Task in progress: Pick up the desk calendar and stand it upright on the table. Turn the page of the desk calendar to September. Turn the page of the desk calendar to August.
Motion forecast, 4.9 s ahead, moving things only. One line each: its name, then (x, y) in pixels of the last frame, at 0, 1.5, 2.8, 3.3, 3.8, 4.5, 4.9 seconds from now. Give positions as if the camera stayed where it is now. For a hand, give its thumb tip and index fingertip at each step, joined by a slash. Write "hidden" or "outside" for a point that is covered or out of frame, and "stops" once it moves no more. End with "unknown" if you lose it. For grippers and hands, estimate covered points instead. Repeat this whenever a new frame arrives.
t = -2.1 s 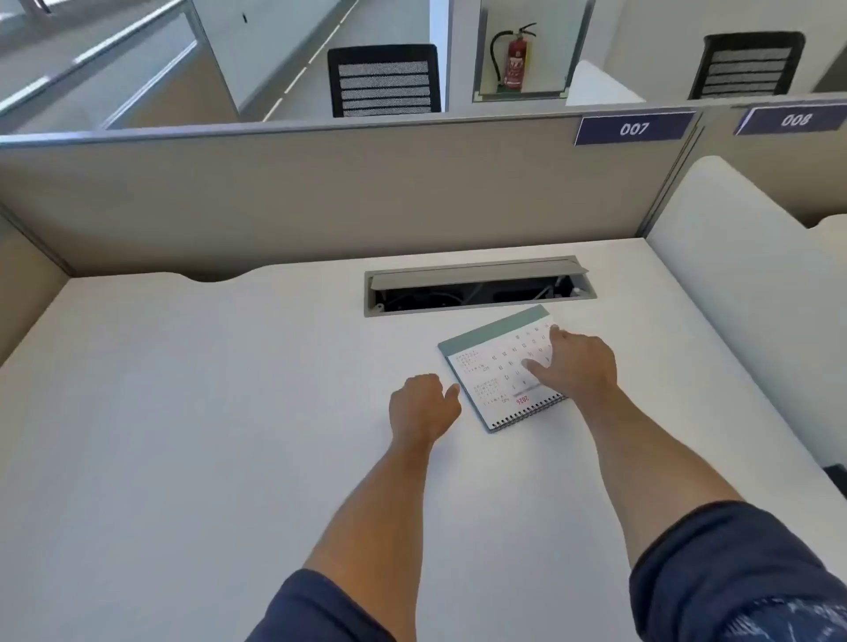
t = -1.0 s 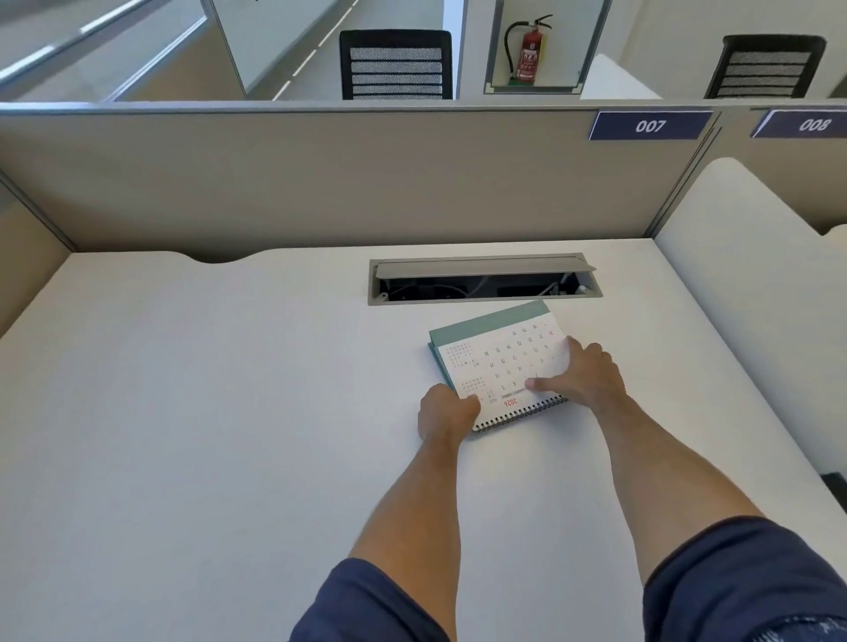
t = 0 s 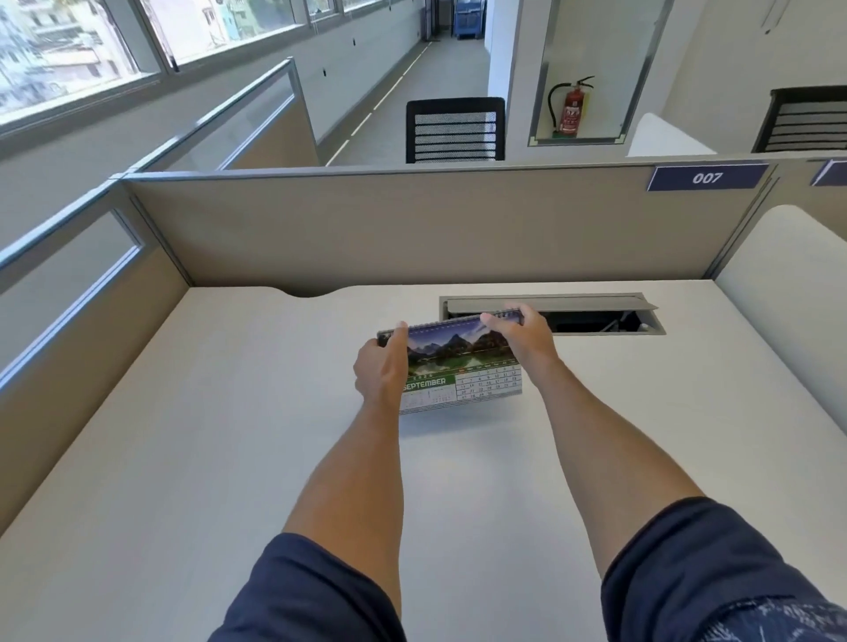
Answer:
spiral-bound desk calendar: (453, 363) (387, 328) stops
left hand: (397, 324)/(399, 352) (324, 295)/(350, 316) (312, 299)/(337, 328) (305, 302)/(338, 329) (284, 316)/(327, 326) (329, 325)/(324, 327) (322, 324)/(323, 326)
right hand: (485, 314)/(501, 310) (432, 281)/(432, 288) (435, 271)/(437, 287) (428, 267)/(430, 270) (450, 252)/(439, 285) (433, 265)/(445, 296) (431, 260)/(442, 289)

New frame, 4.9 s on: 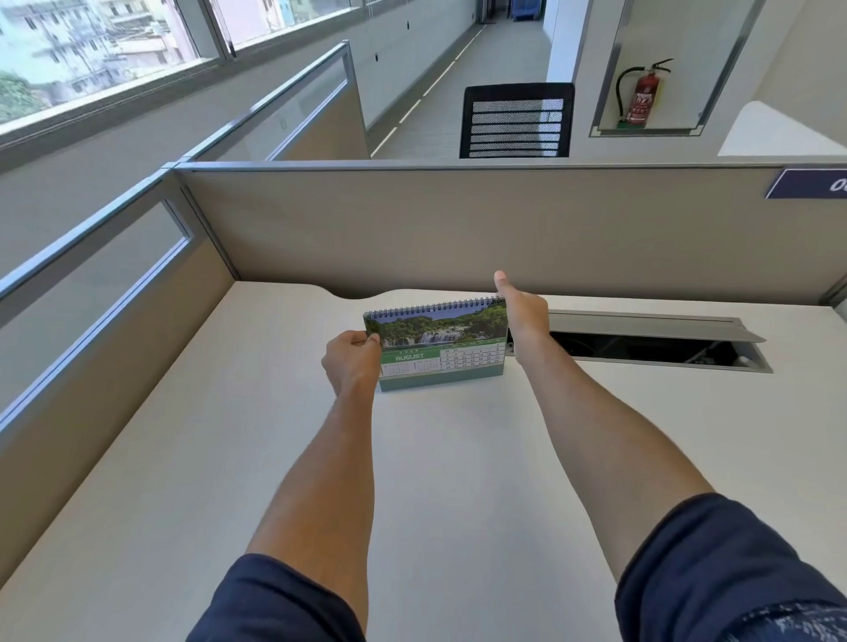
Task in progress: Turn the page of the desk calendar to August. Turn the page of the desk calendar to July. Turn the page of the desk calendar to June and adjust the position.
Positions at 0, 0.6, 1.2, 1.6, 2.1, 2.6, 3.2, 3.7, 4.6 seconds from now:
left hand: (370, 338)/(370, 339) (326, 321)/(368, 338) (359, 315)/(374, 334) (365, 330)/(371, 336) stops
right hand: (498, 273)/(505, 305) (546, 258)/(501, 289) (485, 319)/(489, 301) (506, 284)/(512, 323) (514, 282)/(510, 317) (512, 271)/(502, 309) (505, 270)/(490, 299) (496, 283)/(492, 287) (510, 310)/(507, 303)

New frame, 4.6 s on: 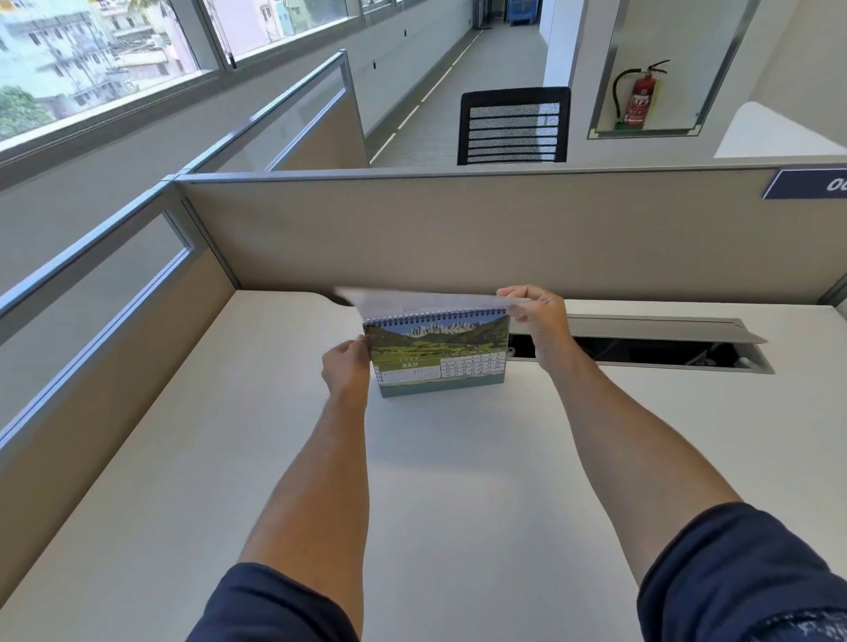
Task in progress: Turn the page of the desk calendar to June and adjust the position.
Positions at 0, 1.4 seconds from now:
left hand: (364, 342)/(372, 350) (377, 365)/(370, 307)
right hand: (509, 316)/(505, 309) (491, 331)/(486, 293)

